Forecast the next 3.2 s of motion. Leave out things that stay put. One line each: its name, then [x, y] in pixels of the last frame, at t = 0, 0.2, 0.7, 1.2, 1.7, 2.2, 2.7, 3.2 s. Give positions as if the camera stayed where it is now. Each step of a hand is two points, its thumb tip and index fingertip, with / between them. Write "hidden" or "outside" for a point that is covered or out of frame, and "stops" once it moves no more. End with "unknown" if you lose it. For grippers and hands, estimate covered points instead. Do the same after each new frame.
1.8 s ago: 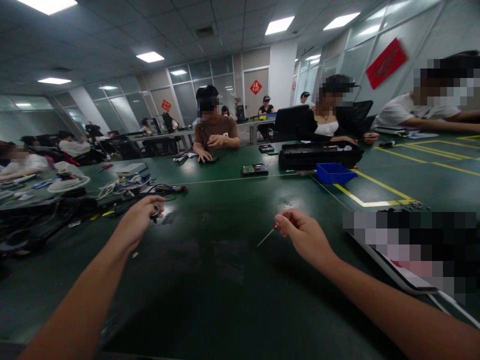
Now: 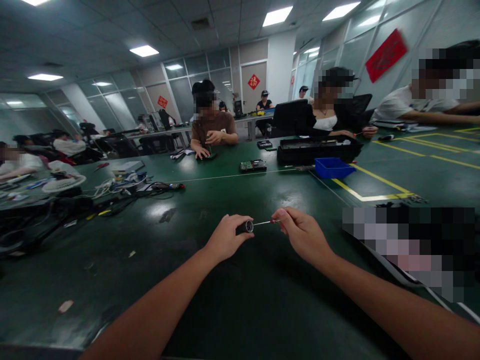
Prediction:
small screwdriver: [271, 221] [271, 218] [272, 217] [272, 217] [272, 216] [274, 216] [278, 214] [281, 208]
black cylindrical connector housing: [246, 227] [245, 225] [246, 224] [246, 224] [246, 224] [246, 225] [240, 217] [244, 220]
left hand: [252, 234]/[254, 222] [252, 232]/[253, 219] [252, 230]/[254, 217] [252, 231]/[253, 217] [253, 231]/[253, 217] [253, 233]/[253, 218] [247, 222]/[246, 210] [254, 221]/[251, 221]
right hand: [278, 212]/[271, 218] [277, 210]/[273, 210] [280, 206]/[276, 211] [277, 208]/[274, 213] [279, 207]/[275, 212] [282, 207]/[277, 212] [284, 205]/[281, 210] [292, 200]/[287, 204]

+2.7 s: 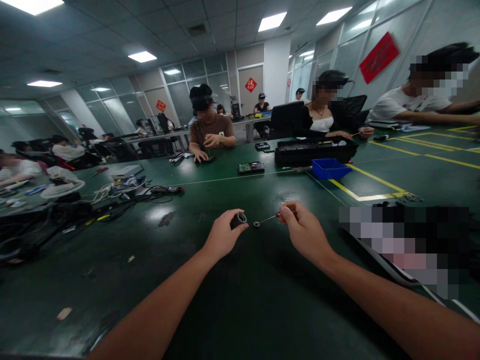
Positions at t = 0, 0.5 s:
left hand: [246, 224]/[245, 212] [252, 223]/[250, 223]

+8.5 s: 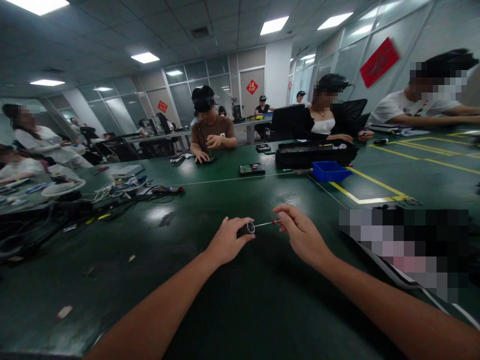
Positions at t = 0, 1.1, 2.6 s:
black cylindrical connector housing: [247, 229] [248, 231] [237, 218]
left hand: [253, 236]/[255, 222] [254, 237]/[256, 220] [244, 222]/[242, 213]

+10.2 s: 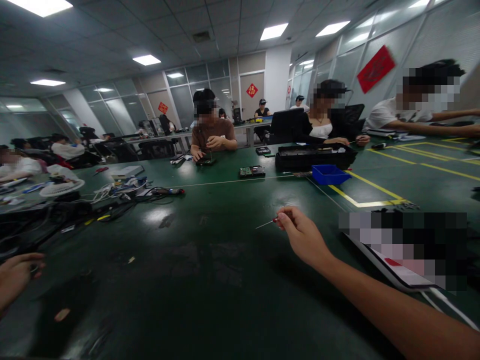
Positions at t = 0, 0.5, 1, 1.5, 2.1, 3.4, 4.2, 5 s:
black cylindrical connector housing: hidden [176, 226] [245, 228] [243, 228] [245, 230] [247, 230] [250, 234] [241, 225]
small round connector insert: hidden hidden hidden hidden hidden hidden [255, 233] [264, 245]
right hand: [279, 213]/[275, 217] [273, 221]/[269, 218] [277, 218]/[272, 222] [276, 218]/[271, 216] [274, 221]/[272, 223] [283, 209]/[280, 216] [277, 219]/[274, 222] [280, 216]/[278, 218]

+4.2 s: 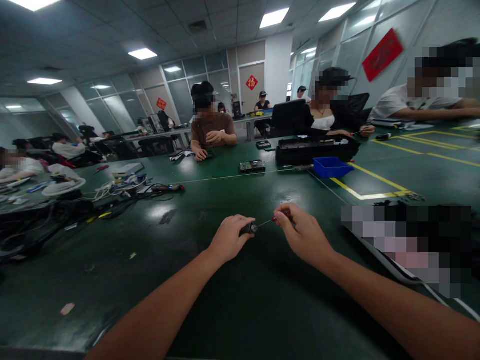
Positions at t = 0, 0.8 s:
black cylindrical connector housing: [250, 229] [241, 220]
small round connector insert: [254, 228] [264, 240]
left hand: [252, 235]/[257, 220] [248, 224]/[248, 214]

